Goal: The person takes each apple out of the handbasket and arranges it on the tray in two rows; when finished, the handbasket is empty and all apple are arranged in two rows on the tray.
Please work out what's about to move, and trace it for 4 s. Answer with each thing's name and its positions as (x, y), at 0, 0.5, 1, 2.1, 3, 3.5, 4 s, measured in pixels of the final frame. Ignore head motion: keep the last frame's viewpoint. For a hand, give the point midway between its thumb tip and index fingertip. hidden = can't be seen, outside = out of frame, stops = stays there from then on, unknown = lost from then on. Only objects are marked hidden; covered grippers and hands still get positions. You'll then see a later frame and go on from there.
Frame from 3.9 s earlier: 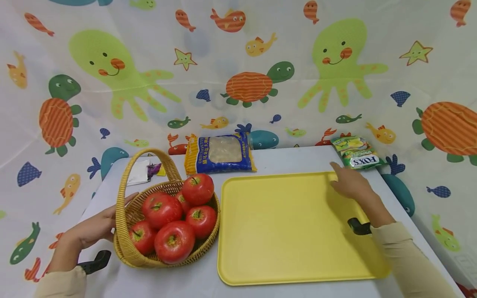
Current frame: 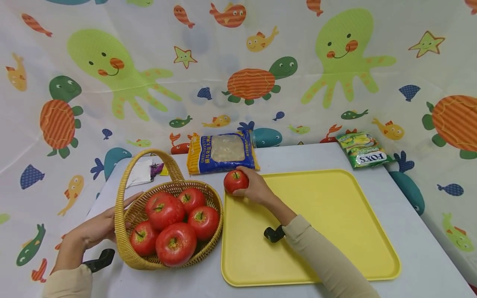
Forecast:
red apple: (176, 244) (176, 244) (176, 244) (176, 244) (175, 246) (196, 216) (253, 168)
right hand: (231, 180) (221, 176) (169, 199) (154, 208) (163, 253) (183, 219) (243, 168)

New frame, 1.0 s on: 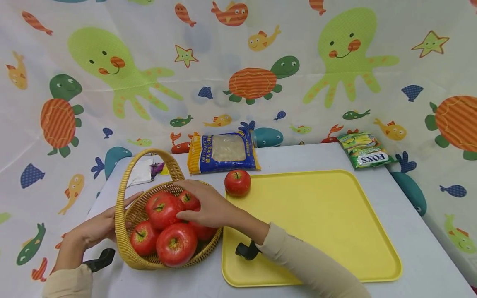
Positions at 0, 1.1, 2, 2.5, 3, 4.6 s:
red apple: (177, 244) (177, 244) (175, 246) (196, 216) (254, 168) hidden
right hand: (170, 199) (155, 208) (164, 253) (184, 219) (244, 168) unknown

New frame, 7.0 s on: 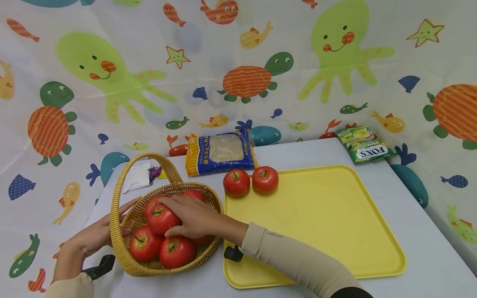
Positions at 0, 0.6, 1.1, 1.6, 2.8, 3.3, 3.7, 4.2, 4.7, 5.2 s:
red apple: (163, 217) (171, 200) (243, 162) (298, 166) (295, 175) stops
red apple: (202, 235) (202, 235) (202, 235) (202, 235) (202, 235) (202, 235) (202, 235) (202, 235) (202, 235) (196, 225)
right hand: (154, 218) (162, 199) (237, 161) (294, 162) (290, 173) (291, 175) (291, 175) (255, 173) (181, 230) (188, 232)

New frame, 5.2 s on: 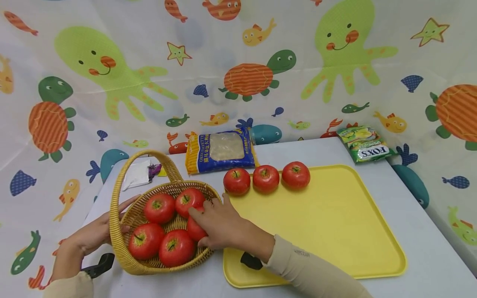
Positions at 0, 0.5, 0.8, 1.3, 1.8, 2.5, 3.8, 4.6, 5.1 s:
red apple: (199, 225) (199, 224) (197, 221) (200, 212) (224, 196) (313, 153) (328, 171) stops
right hand: (189, 231) (188, 226) (186, 221) (187, 213) (213, 196) (305, 149) (322, 167) (325, 164) (259, 165)

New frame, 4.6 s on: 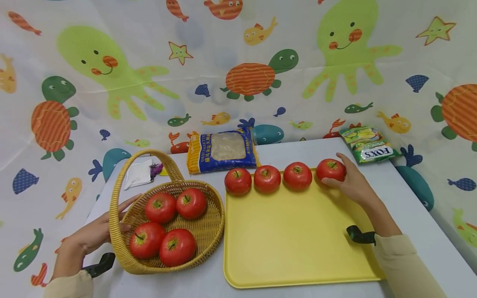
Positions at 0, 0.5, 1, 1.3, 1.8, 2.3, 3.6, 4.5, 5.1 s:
red apple: (192, 204) (192, 204) (189, 204) (189, 205) (189, 208) (188, 211) (228, 188) (242, 211) (240, 215)
right hand: (327, 165) (260, 165) (179, 208) (180, 211) (181, 212) (179, 218) (218, 187) (234, 210) (232, 213)

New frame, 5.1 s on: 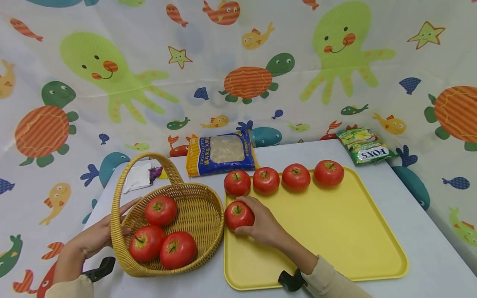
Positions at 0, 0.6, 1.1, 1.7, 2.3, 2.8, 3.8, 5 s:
red apple: (178, 250) (178, 250) (178, 250) (178, 250) (176, 252) (178, 244) (178, 230) (268, 194)
right hand: (231, 215) (231, 216) (231, 214) (180, 230) (168, 252) (171, 244) (166, 231) (259, 192)

